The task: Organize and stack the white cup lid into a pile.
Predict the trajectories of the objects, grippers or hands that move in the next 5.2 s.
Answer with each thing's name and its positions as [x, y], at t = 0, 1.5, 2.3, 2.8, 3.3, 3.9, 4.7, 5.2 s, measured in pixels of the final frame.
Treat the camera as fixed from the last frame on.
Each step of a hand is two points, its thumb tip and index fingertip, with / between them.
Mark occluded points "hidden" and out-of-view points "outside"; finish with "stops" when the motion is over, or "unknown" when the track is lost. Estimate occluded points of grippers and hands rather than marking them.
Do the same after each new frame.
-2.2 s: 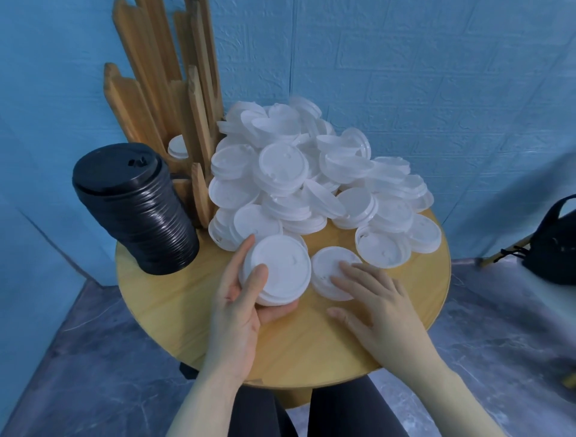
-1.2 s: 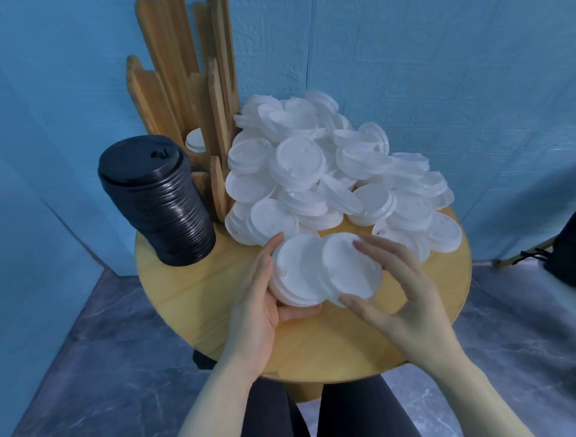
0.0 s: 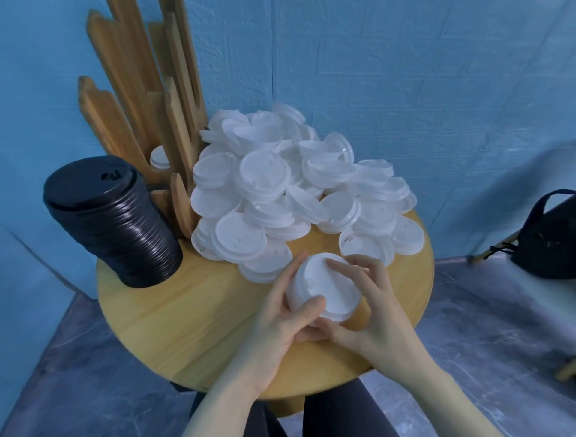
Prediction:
white cup lid: [366, 245] [370, 250] [334, 272] [325, 284] [323, 281] [323, 280] hidden hidden
white cup lid: [307, 204] [307, 204] [307, 204] [307, 204] [307, 204] [317, 205] [333, 273] [326, 276]
left hand: [327, 299]/[312, 253] [336, 316]/[311, 255] [335, 318]/[300, 241] unknown
right hand: [316, 322]/[323, 261] [404, 236]/[397, 237] [326, 295]/[326, 241] [304, 314]/[308, 263] [342, 249]/[342, 224] [331, 213]/[327, 211] [322, 277]/[324, 250] unknown

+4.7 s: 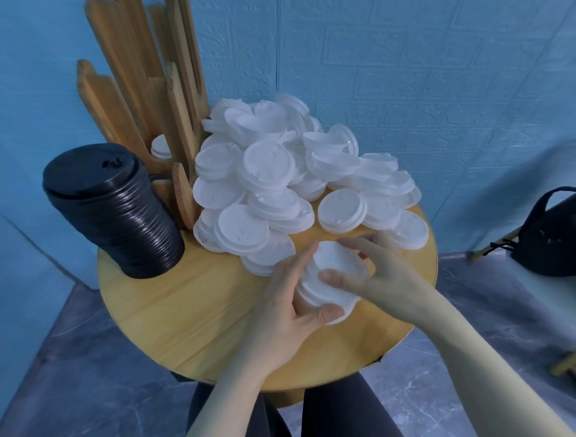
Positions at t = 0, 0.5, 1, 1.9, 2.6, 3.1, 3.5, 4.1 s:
stack of white cup lids: [327, 289] [324, 285] [321, 281] [323, 280] [322, 281] [320, 276] [324, 279] [325, 280]
white cup lid: [337, 267] [330, 269] [323, 271] [324, 271] hidden hidden hidden hidden
white cup lid: [342, 209] [342, 209] [342, 209] [351, 212] [326, 265] [322, 268] [325, 269] [327, 268]

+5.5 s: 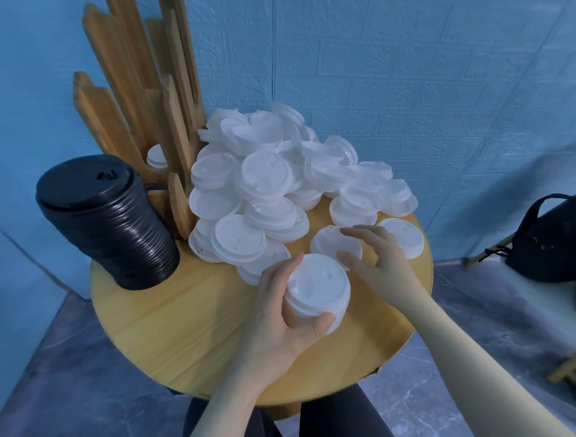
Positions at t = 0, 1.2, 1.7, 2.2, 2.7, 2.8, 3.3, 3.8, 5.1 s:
stack of white cup lids: [317, 292] [315, 294] [318, 293] [317, 291] [318, 292] [317, 292] [316, 290] [315, 291] [340, 267]
white cup lid: [336, 247] [317, 276] [320, 274] [317, 274] [320, 271] [328, 257] [318, 274] [317, 275] [344, 253]
white cup lid: [402, 238] [402, 238] [402, 238] [402, 238] [402, 238] [402, 238] [402, 238] [402, 238] [389, 258]
left hand: [333, 322]/[305, 256] [333, 323]/[290, 250] [332, 317]/[292, 249] [327, 317]/[290, 246] [328, 315]/[291, 248] [324, 318]/[290, 249] [324, 310]/[289, 247] [331, 313]/[295, 246] [357, 286]/[336, 230]
right hand: [338, 253]/[337, 230] [340, 303]/[319, 295] [323, 288]/[307, 269] [326, 295]/[325, 287] [323, 302]/[310, 251] [330, 284]/[322, 237] [296, 300]/[296, 256] [304, 291]/[294, 265] [376, 266]/[385, 238]

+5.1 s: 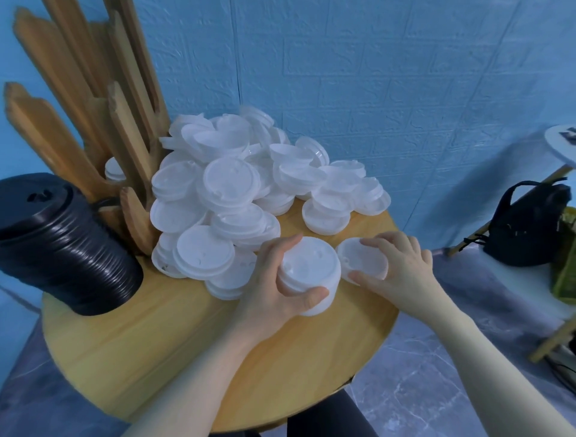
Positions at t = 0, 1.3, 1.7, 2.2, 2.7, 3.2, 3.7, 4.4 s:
white cup lid: [362, 260] [302, 260] [301, 259] [294, 259] [298, 263] hidden hidden hidden
white cup lid: [300, 177] [300, 177] [300, 177] [296, 177] [339, 217] [322, 248] [312, 251] [304, 263]
left hand: [326, 294]/[305, 236] [330, 298]/[293, 227] [320, 291]/[295, 234] [318, 291]/[294, 235] [319, 293]/[294, 233] [321, 291]/[297, 225] [322, 293]/[292, 226] [323, 300]/[295, 233]
right hand: [349, 269]/[359, 239] [315, 270]/[293, 257] [321, 229]/[311, 222] [299, 195]/[301, 192] [362, 211]/[357, 213] [348, 251]/[337, 239] [311, 259]/[317, 226] [307, 287]/[309, 248]

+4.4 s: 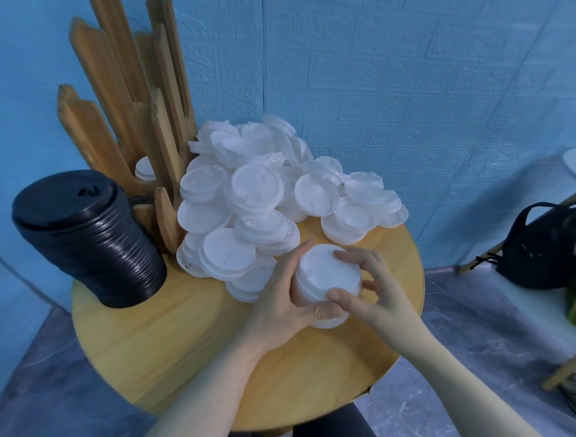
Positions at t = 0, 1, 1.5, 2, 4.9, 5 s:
stack of white cup lids: [326, 287] [336, 268] [335, 268] [337, 270] [333, 278] [333, 278]
white cup lid: [328, 269] [338, 253] [337, 253] [340, 255] hidden hidden
white cup lid: [356, 215] [363, 194] [372, 189] [373, 217] [336, 259] [335, 259]
left hand: [345, 308]/[318, 241] [351, 286]/[327, 231] [350, 285]/[327, 230] [354, 286]/[329, 216] [351, 299]/[318, 223] [351, 299]/[316, 222]
right hand: [332, 293]/[331, 256] [359, 200]/[362, 187] [378, 191]/[376, 191] [395, 213]/[389, 209] [369, 235]/[353, 226] [366, 230]/[362, 216]

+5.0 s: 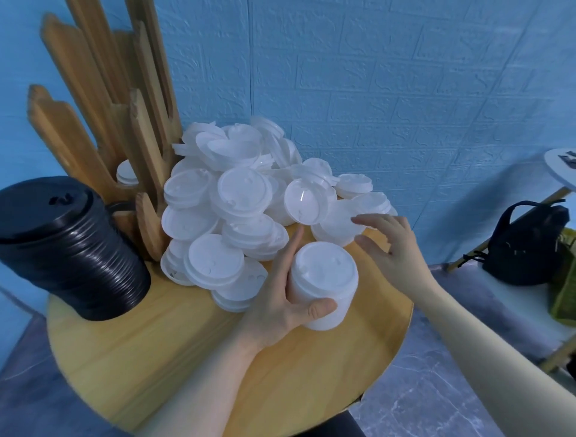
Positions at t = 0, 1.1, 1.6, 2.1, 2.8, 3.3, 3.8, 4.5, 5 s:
white cup lid: [341, 221] [374, 229] [348, 246] [335, 264] [326, 264] [326, 268] [317, 268] [317, 265] hidden
white cup lid: [306, 200] [306, 200] [306, 200] [306, 200] [306, 200] [306, 200] [306, 200] [341, 215] [332, 243]
left hand: [341, 306]/[305, 227] [333, 295]/[317, 236] [332, 294]/[312, 232] [338, 300]/[305, 230] [342, 310]/[307, 234] [337, 300]/[318, 240] [328, 298]/[304, 242] [331, 296]/[304, 238] [331, 294]/[305, 223]
right hand: [355, 233]/[351, 219] [402, 220]/[390, 222] [355, 215]/[341, 224] [329, 244]/[311, 236] [316, 284]/[301, 243] [334, 275]/[323, 247] [355, 241]/[343, 230] [356, 222]/[355, 222] [358, 230]/[346, 220]

